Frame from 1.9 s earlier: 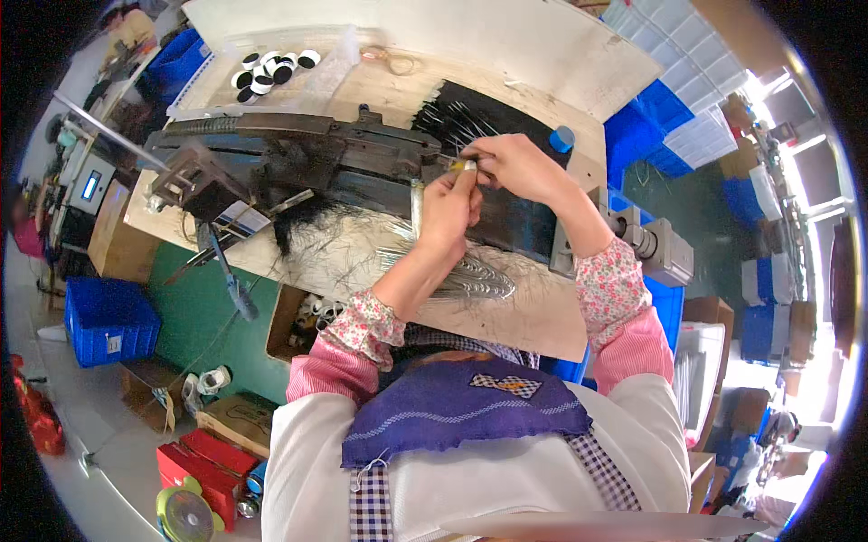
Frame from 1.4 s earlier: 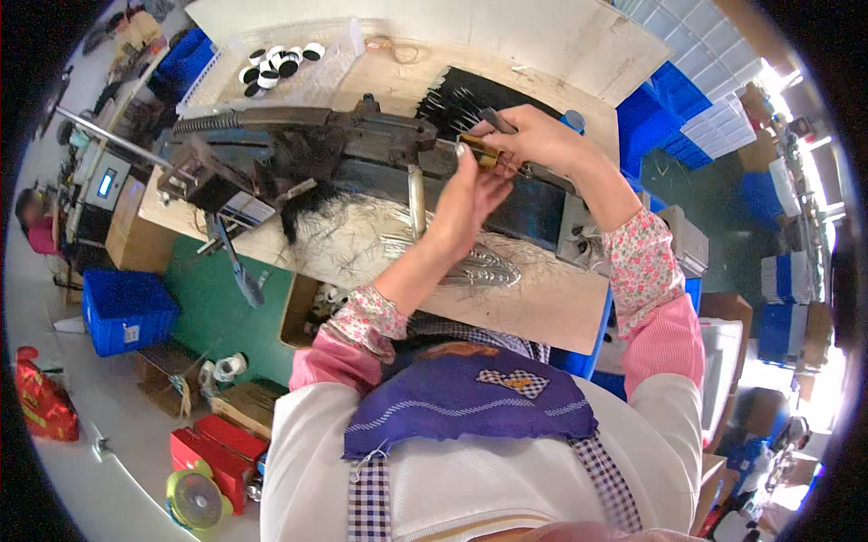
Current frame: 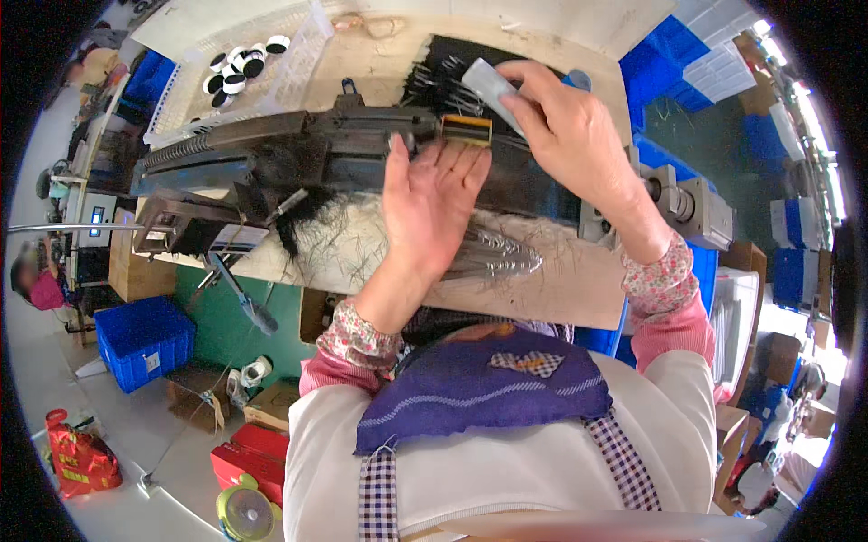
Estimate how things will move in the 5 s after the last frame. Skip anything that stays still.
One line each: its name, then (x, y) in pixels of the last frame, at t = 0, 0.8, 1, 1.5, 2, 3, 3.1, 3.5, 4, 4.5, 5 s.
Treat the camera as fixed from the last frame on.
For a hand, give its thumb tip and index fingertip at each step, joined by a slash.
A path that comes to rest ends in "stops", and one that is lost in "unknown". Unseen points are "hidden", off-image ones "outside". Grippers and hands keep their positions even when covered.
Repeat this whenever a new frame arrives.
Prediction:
yellow bristle holder: (467, 130) (502, 171) (504, 173) (504, 173) (504, 173) (504, 173) (504, 173) (504, 173) (504, 173) (514, 194) (524, 216)
flat metal comb: (492, 92) (496, 293) (536, 270) (649, 199) (579, 157) (535, 146) (532, 145) (459, 127) (448, 123) (511, 142) (577, 170)
silver clamp lever: (432, 204) (432, 204) (432, 204) (432, 204) (432, 204) (432, 204) (432, 204) (432, 204) (350, 168) (420, 198) (420, 198)
blue-handled feeder lever: (254, 310) (254, 310) (254, 310) (215, 314) (256, 313) stops
twisted-wire brush stem: (468, 130) (468, 130) (468, 130) (468, 130) (495, 142) (491, 87) hidden hidden hidden hidden hidden
twisted-wire brush stem: hidden hidden hidden (577, 204) (580, 218) (530, 153) (520, 155) (439, 124) (425, 122) (454, 126) (483, 132)
left hand: (401, 132)/(468, 130) (479, 167)/(491, 163) (460, 253)/(493, 227) (228, 319)/(191, 323) (405, 239)/(413, 235) (520, 171)/(517, 176) (519, 161)/(513, 166) (392, 180)/(404, 173) (331, 139)/(392, 133) (381, 217)/(388, 229) (280, 216)/(297, 211)
right hand: (511, 108)/(500, 92) (518, 281)/(504, 269) (503, 281)/(494, 271) (620, 191)/(614, 187) (537, 160)/(524, 147) (525, 132)/(528, 114) (534, 153)/(538, 138) (457, 134)/(453, 116) (449, 133)/(447, 121) (484, 180)/(474, 167) (523, 203)/(539, 197)

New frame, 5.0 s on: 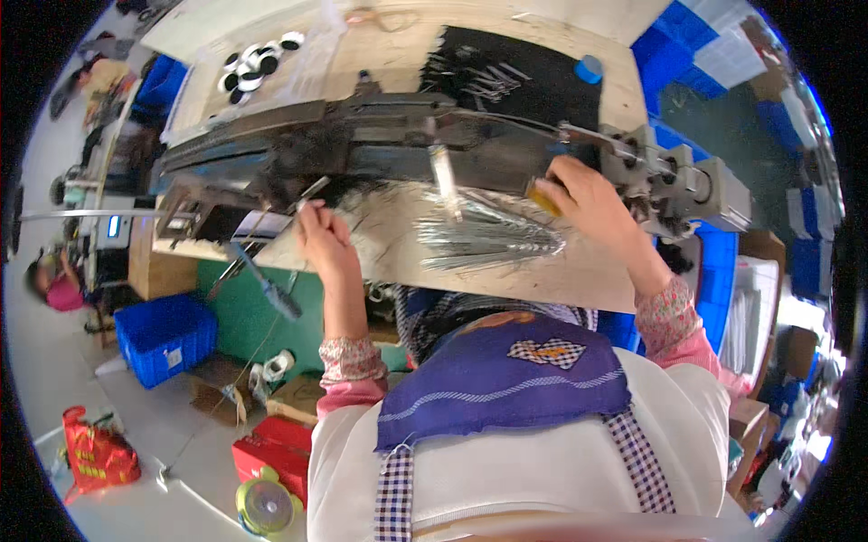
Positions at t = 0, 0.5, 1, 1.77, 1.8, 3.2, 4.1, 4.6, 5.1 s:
yellow bristle holder: (544, 199) (630, 200) (478, 114) (471, 108) (477, 113) (479, 114) (524, 157) stops
flat metal comb: (594, 151) (655, 184) (591, 156) (480, 124) (486, 112) (498, 95) (518, 261) (571, 231) (628, 144)
blue-handled feeder lever: (279, 299) (279, 299) (279, 299) (279, 299) (279, 299) (279, 299) (279, 299) (231, 310) (276, 302)
twisted-wire brush stem: hidden hidden hidden hidden hidden hidden hidden (523, 241) (605, 195)
left hand: (301, 203)/(318, 199) (528, 128)/(534, 149) (485, 119)/(503, 136) (433, 111)/(509, 108) (434, 114)/(508, 109) (419, 115)/(490, 109) (507, 172)/(516, 158) (246, 307)/(207, 313) (490, 232)/(492, 229)
right hand: (543, 187)/(558, 180) (633, 174)/(635, 174) (502, 117)/(488, 106) (522, 119)/(498, 93) (519, 129)/(492, 105) (524, 106)/(517, 86) (539, 255)/(531, 248) (560, 241)/(556, 226) (589, 141)/(576, 130)

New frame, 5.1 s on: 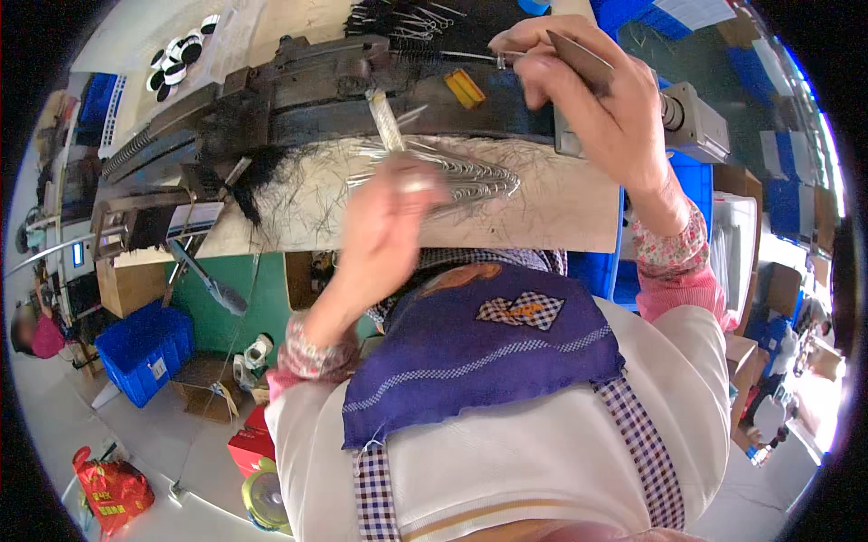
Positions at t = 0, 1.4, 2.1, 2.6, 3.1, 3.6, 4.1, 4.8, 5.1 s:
yellow bristle holder: (464, 89) (464, 89) (464, 89) (471, 91) (485, 133) (419, 53) (414, 50) stops
flat metal comb: (580, 61) (420, 58) (368, 54) hidden hidden hidden hidden (412, 42) (418, 42)
silver clamp lever: (387, 125) (387, 125) (370, 123) stops
twisted-wire brush stem: (559, 122) (385, 55) (409, 50) (427, 47) stops
left hand: (424, 179)/(430, 176) (374, 91)/(368, 78) (411, 130)/(401, 130) (228, 183)/(245, 179) (455, 61)/(465, 78) (415, 56)/(438, 73) (347, 56)/(440, 40) (340, 61)/(417, 40) (342, 62)/(421, 46)
right hand: (530, 60)/(514, 50) (412, 60)/(409, 48) (397, 59)/(391, 46) (470, 78)/(487, 63) (500, 126)/(499, 117) (440, 51)/(426, 43) (460, 11)/outside (448, 43)/(433, 34) (458, 41)/(439, 31)

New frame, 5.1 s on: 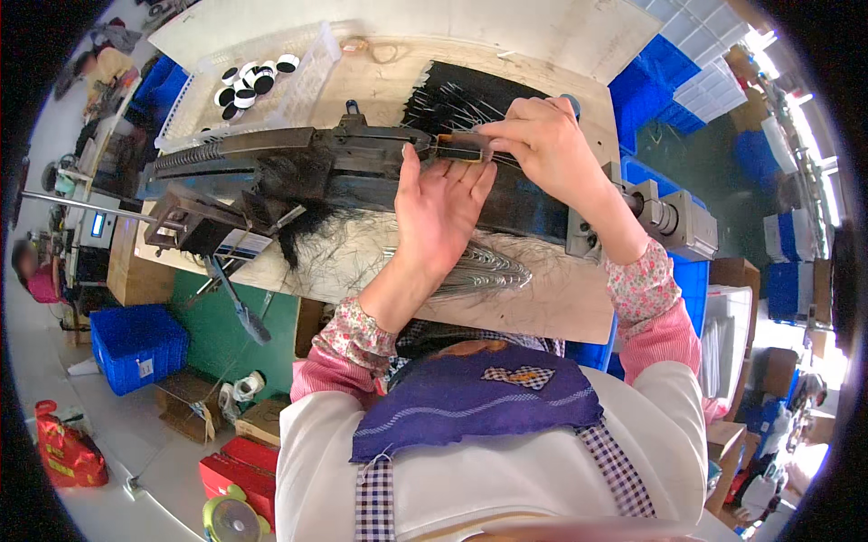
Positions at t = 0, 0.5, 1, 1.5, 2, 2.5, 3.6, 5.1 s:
yellow bristle holder: (460, 148) (446, 145) (484, 185) (483, 191) (483, 191) (483, 191) (483, 191) hidden
flat metal comb: (468, 142) (470, 200) (471, 248) (472, 287) hidden hidden (486, 161) hidden
blue-handled feeder lever: (252, 322) (252, 322) (252, 322) (228, 296) (254, 318) stops
twisted-wire brush stem: hidden hidden hidden hidden (548, 229) hidden (474, 158) (480, 157)
left hand: (405, 146)/(469, 145) (390, 148)/(447, 156) (460, 170)/(476, 167) (254, 294)/(219, 275) (369, 270)/(307, 223) (451, 247)/(463, 250) (459, 171)/(454, 171) (282, 232)/(310, 248)
right hand: (499, 147)/(486, 136) (485, 172)/(479, 145) (523, 237)/(512, 218) (484, 289)/(478, 281) (586, 214)/(589, 212) (537, 168)/(530, 148) (494, 174)/(488, 159) (489, 192)/(485, 179)

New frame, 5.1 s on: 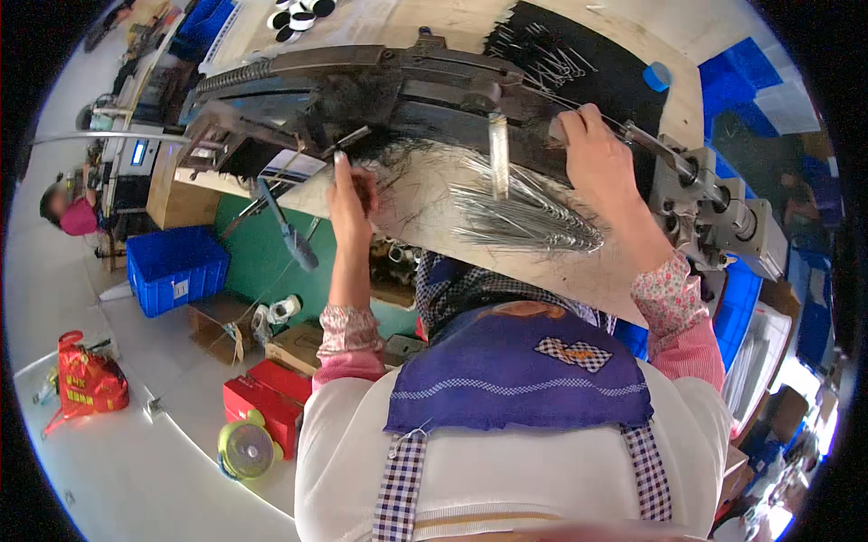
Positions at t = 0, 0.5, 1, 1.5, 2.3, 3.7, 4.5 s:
yellow bristle holder: hidden (568, 161) (601, 209) (612, 69) (551, 94) (546, 93) (568, 139)
left hand: (339, 157)/(369, 177) (402, 136)/(424, 149) (558, 99)/(563, 120) (554, 98)/(564, 112) (495, 68)/(569, 87) (474, 84)/(545, 93) (555, 147)/(561, 144)
right hand: (572, 143)/(570, 129) (581, 158)/(590, 152) (620, 202)/(622, 195) (628, 62)/(622, 46) (587, 61)/(588, 38) (579, 104)/(584, 87) (568, 254)/(560, 241)

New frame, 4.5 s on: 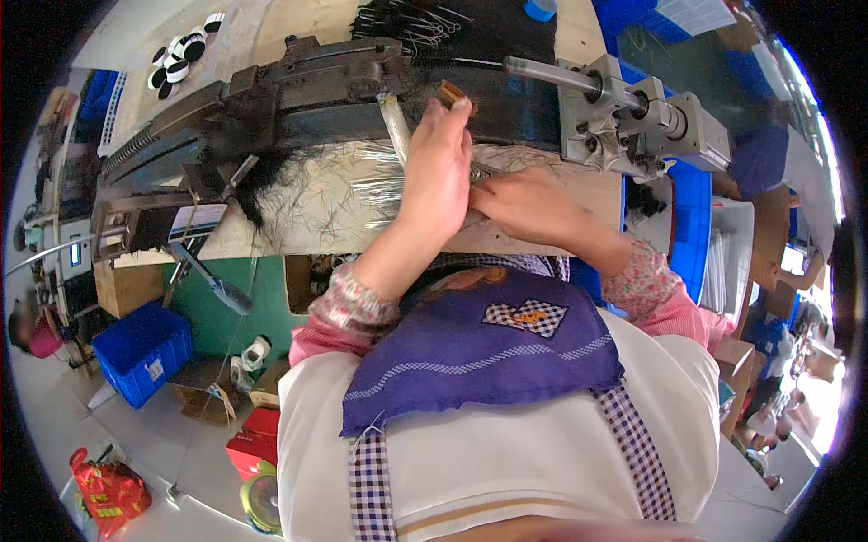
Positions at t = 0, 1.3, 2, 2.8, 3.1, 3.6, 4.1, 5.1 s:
flat metal comb: hidden hidden hidden (407, 47) (389, 65) (401, 52) hidden hidden
silver clamp lever: (395, 126) (401, 124) (288, 131) (271, 137) (284, 122) (375, 127) (378, 137) (513, 236)
twisted-wire brush stem: (454, 61) (443, 59) (402, 19) hidden hidden hidden hidden (562, 179)
bent wire stem: hidden hidden (482, 128) (388, 50) (368, 69) (412, 72) (454, 78) hidden
left hand: (443, 109)/(452, 104) (411, 145)/(430, 155) (479, 146)/(472, 145) (276, 108)/(308, 97) (263, 88)/(313, 79) (404, 134)/(394, 123) (410, 145)/(401, 133) (575, 245)/(579, 236)
right hand: (493, 211)/(481, 201) (500, 64)/(493, 50) (433, 31)/(431, 19) (400, 56)/(396, 45) (405, 68)/(398, 59) (398, 64)/(405, 51) (453, 22)/(465, 19) (592, 341)/(591, 338)

